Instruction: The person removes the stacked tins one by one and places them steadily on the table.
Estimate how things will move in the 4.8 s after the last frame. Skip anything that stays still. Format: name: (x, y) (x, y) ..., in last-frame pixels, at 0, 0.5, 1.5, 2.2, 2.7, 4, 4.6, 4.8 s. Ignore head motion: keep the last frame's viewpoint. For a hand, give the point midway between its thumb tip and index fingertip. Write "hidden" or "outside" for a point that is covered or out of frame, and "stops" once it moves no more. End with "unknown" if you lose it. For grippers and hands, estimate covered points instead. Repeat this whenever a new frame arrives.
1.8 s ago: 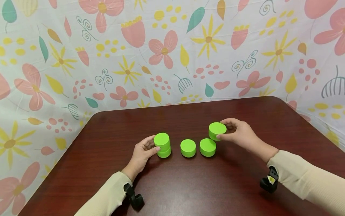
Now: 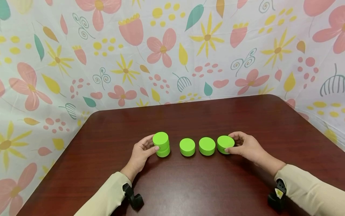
right hand: (232, 143) (232, 144) (211, 120) (175, 135) (168, 138) stops

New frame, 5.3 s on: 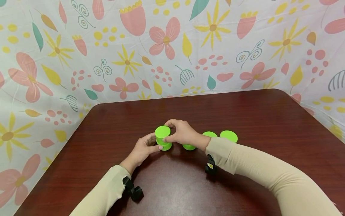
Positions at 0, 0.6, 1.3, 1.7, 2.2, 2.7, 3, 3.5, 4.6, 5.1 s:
round green tin: (163, 134) (164, 131) (174, 130) (181, 130) (189, 129) (197, 128) (203, 127) (212, 125) (233, 125) (241, 128)
right hand: (170, 134) (171, 131) (181, 129) (188, 129) (197, 129) (205, 128) (211, 127) (220, 125) (241, 125) (249, 128)

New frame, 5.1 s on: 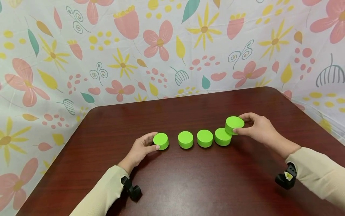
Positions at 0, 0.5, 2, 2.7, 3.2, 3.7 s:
round green tin: (234, 125) (240, 128) (241, 135) stops
round green tin: (161, 142) (161, 141) (161, 141) (164, 139) (167, 140) (168, 140)
right hand: (241, 125) (248, 127) (248, 134) stops

